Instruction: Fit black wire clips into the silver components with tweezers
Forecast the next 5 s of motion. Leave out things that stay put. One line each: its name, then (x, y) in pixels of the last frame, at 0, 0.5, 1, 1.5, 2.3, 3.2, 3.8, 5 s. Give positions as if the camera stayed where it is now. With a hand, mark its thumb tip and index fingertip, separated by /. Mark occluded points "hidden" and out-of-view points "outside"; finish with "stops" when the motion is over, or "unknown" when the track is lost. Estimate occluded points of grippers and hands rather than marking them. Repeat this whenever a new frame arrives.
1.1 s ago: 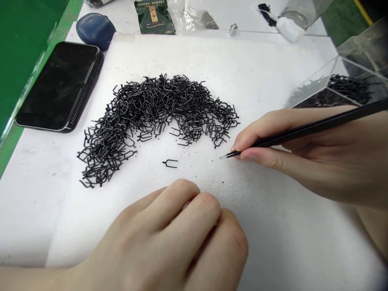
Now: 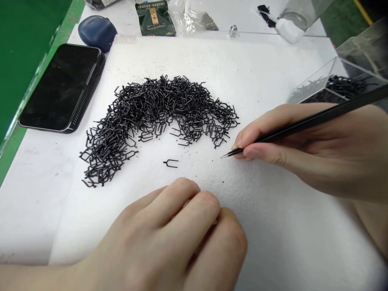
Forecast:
black tweezers: (308, 122) (309, 128) (311, 119) (310, 124) (310, 123) (324, 149) (317, 156) (333, 162)
left hand: (236, 239)/(228, 228) (232, 235)/(226, 225) (234, 236)/(224, 227) (220, 228)/(226, 229) (225, 228)/(230, 227) (193, 196)/(210, 220) (196, 193)/(213, 226) (211, 198)/(211, 205)
right hand: (234, 149)/(239, 154) (237, 155)/(239, 162) (234, 151)/(240, 154) (236, 152)/(238, 157) (231, 152)/(237, 155) (234, 205)/(248, 213) (233, 199)/(243, 210) (238, 225)/(245, 225)

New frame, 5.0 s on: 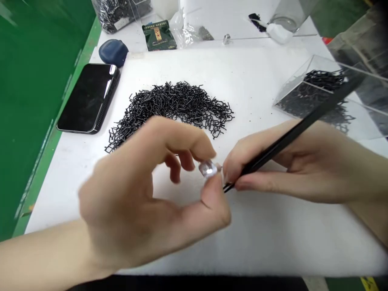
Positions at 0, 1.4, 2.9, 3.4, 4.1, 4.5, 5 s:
black tweezers: (294, 134) (286, 125) (291, 104) (290, 106) (276, 139) (274, 141) (273, 142)
small silver component: (208, 169) (216, 180) (212, 175) stops
left hand: (206, 172)/(206, 175) (199, 179)/(207, 179) (198, 173)/(209, 170) (197, 172)/(210, 176) (194, 175)/(205, 178) (196, 170)/(207, 173) (194, 171)/(208, 175)
right hand: (229, 193)/(234, 190) (227, 173)/(234, 178) (228, 140)/(235, 145) (228, 141)/(234, 146) (233, 176)/(227, 172) (232, 174)/(226, 174) (232, 173)/(229, 172)

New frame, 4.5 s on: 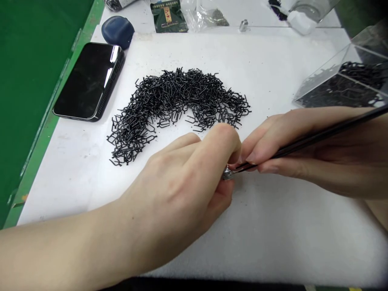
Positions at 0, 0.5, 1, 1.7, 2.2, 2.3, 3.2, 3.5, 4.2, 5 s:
black tweezers: (312, 138) (310, 139) (313, 135) (337, 95) (337, 97) (339, 95) (321, 123) (320, 123) (318, 127) (316, 126)
left hand: (208, 167)/(222, 170) (206, 168)/(224, 173) (208, 167)/(226, 168) (231, 170)/(221, 175) (227, 169)/(222, 181) (224, 168)/(219, 178) (232, 169)/(221, 178) (229, 169)/(218, 177) (231, 165)/(220, 173) (231, 170)/(221, 176)
right hand: (249, 173)/(249, 172) (249, 172)/(252, 171) (248, 171)/(252, 172) (247, 133)/(252, 137) (248, 135)/(251, 141) (249, 136)/(257, 139) (248, 171)/(252, 168) (247, 175)/(249, 168) (245, 176)/(248, 162) (248, 163)/(252, 166)

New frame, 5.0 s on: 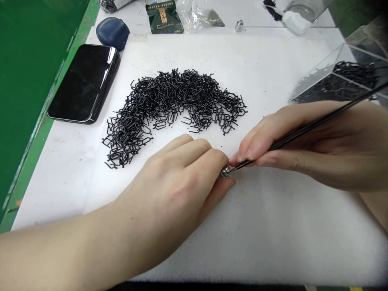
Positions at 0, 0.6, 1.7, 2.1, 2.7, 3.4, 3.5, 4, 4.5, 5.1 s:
black tweezers: (310, 127) (310, 127) (326, 88) (328, 88) (318, 115) (309, 120) (308, 121) (308, 123) (287, 151) (272, 171)
small silver component: (226, 171) (225, 172) (226, 175) (226, 175) (226, 172) (225, 172) (226, 172) (225, 172) (227, 176) (230, 183)
left hand: (228, 172)/(219, 178) (229, 170)/(217, 175) (219, 171)/(211, 181) (222, 173)/(210, 182) (227, 167)/(214, 179) (223, 169)/(212, 178) (226, 168)/(214, 176) (228, 170)/(214, 174) (226, 173)/(215, 177) (232, 178)/(229, 186)
right hand: (244, 164)/(248, 167) (243, 162)/(247, 165) (246, 121)/(251, 124) (247, 123)/(253, 126) (241, 162)/(251, 165) (241, 163)/(248, 166) (240, 162)/(248, 165) (240, 164)/(245, 165) unknown

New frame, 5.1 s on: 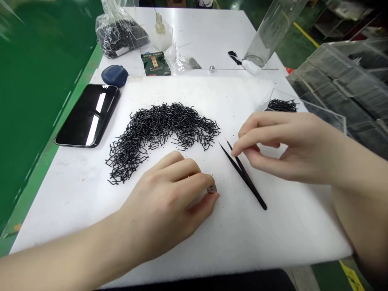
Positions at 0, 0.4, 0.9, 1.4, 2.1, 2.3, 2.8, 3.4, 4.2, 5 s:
small silver component: (212, 188) (221, 201) (223, 196) (221, 196) (221, 194) (221, 194) (221, 194) (221, 194) (221, 193) (207, 155)
black wire clip: hidden hidden hidden hidden hidden hidden hidden (203, 118) (205, 119) (225, 144)
left hand: (213, 184)/(212, 191) (214, 201)/(220, 209) (218, 202)/(229, 204) (218, 201)/(229, 203) (217, 197)/(227, 200) (217, 197)/(227, 200) (218, 197)/(226, 197) (216, 198)/(226, 200) (216, 199)/(226, 202) (221, 172)/(228, 147)
right hand: (246, 149)/(231, 159) (203, 145)/(195, 152) (189, 128)/(187, 134) (197, 130)/(192, 128) (180, 130)/(207, 131) (192, 125)/(204, 129) (199, 125)/(198, 127) (197, 127)/(201, 119) (203, 129)/(198, 123) (225, 146)/(232, 139)

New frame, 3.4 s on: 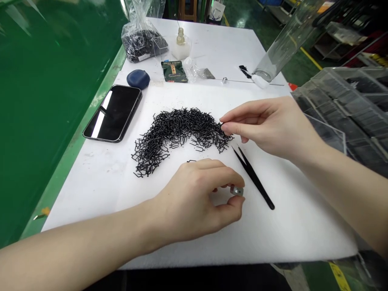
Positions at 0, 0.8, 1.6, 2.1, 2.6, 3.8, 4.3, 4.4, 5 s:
small silver component: (236, 190) (237, 190) (233, 153) (235, 149) (237, 149) (240, 149) (240, 153) (241, 154) (244, 159)
black wire clip: (222, 123) (223, 123) (245, 146) (254, 138) (261, 138) (251, 156) (251, 161) (251, 163) (253, 168)
left hand: (232, 194)/(241, 195) (232, 194)/(242, 197) (241, 170)/(251, 147) (241, 166)/(246, 146) (241, 166)/(246, 141) (264, 164)/(242, 147) (267, 171)/(243, 153) (270, 173)/(244, 154) (275, 184)/(250, 157)
right hand: (216, 130)/(220, 124) (221, 132)/(217, 126) (243, 148)/(256, 141) (245, 145)/(260, 142) (246, 148)/(271, 132) (246, 158)/(262, 150) (251, 157)/(262, 154) (251, 158)/(259, 157) (251, 163)/(255, 170)

